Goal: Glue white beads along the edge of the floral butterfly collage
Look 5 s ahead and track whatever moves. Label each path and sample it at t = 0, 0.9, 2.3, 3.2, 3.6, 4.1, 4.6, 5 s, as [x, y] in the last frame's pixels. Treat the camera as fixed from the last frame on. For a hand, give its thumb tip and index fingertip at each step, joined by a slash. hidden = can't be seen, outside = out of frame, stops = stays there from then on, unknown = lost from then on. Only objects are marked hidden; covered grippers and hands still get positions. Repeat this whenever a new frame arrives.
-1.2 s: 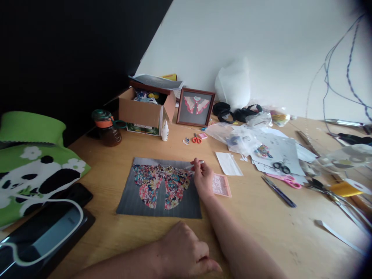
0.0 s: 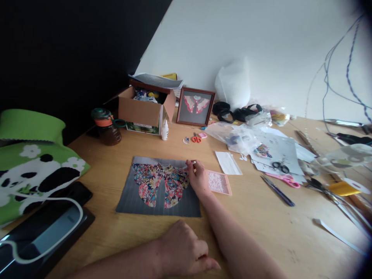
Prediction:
metal tweezers: [188, 165] [188, 165] [188, 165] [229, 171] [227, 173] stops
left hand: [217, 270]/[198, 258] [217, 270]/[198, 258] [216, 269]/[196, 257] [214, 265]/[198, 259] stops
right hand: [188, 161]/[187, 168] [188, 161]/[187, 169] [189, 161]/[187, 168] [229, 167]/[224, 175] [227, 168]/[225, 178] stops

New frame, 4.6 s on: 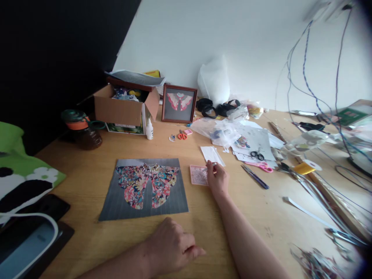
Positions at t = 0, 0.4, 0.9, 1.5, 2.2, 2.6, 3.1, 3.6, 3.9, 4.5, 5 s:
metal tweezers: [210, 167] [210, 167] [209, 167] [209, 167] [209, 167] [209, 167] [207, 167] [209, 166] [209, 167] [210, 166] [196, 159]
right hand: [209, 162]/[208, 171] [208, 162]/[207, 171] [207, 162]/[206, 171] [207, 162]/[206, 172] [207, 162]/[206, 172] [207, 162]/[206, 172] [206, 163]/[205, 172] [208, 162]/[208, 172] [207, 162]/[207, 172] [208, 162]/[207, 171] [195, 154]/[192, 163]

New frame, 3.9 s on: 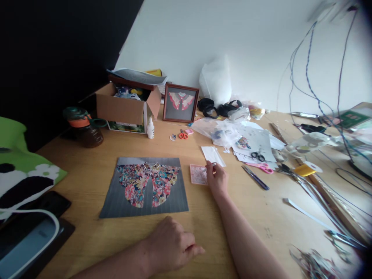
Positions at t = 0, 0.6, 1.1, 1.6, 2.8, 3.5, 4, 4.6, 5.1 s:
metal tweezers: [210, 167] [211, 166] [197, 159] [179, 160] [176, 162] stops
right hand: [208, 162]/[208, 172] [209, 161]/[207, 171] [196, 154]/[193, 163] [178, 155]/[176, 164] [176, 157]/[175, 165] stops

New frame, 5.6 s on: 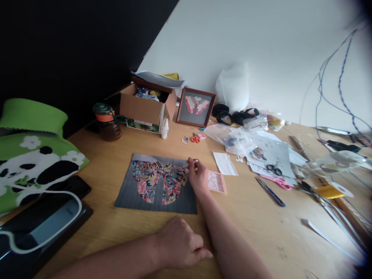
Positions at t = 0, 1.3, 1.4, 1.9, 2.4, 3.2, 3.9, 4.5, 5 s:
metal tweezers: [191, 163] [217, 169] [217, 169] [218, 169] [217, 169] [216, 168] [199, 161] [190, 163] [189, 163]
left hand: [209, 257]/[192, 251] [204, 251]/[189, 250] [204, 250]/[190, 250] [203, 251]/[189, 250] [204, 252]/[190, 250] [204, 252]/[190, 250] [205, 254]/[190, 250] stops
right hand: [190, 158]/[187, 166] [218, 169]/[217, 175] [218, 169]/[217, 175] [218, 169]/[217, 175] [218, 169]/[217, 175] [217, 168]/[217, 175] [197, 158]/[196, 167] [189, 161]/[188, 167] [188, 161]/[188, 167]

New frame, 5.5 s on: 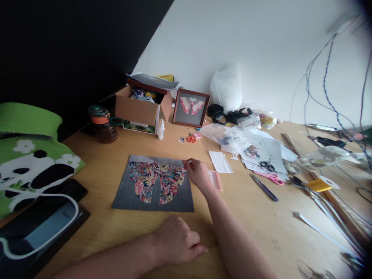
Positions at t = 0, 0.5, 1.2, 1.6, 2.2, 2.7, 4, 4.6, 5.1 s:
left hand: [203, 251]/[189, 248] [203, 250]/[189, 247] [204, 252]/[189, 248] [204, 251]/[189, 247] [205, 251]/[189, 248] [204, 251]/[189, 247] [200, 225]/[199, 228] [196, 224]/[197, 217] [196, 223]/[196, 215]

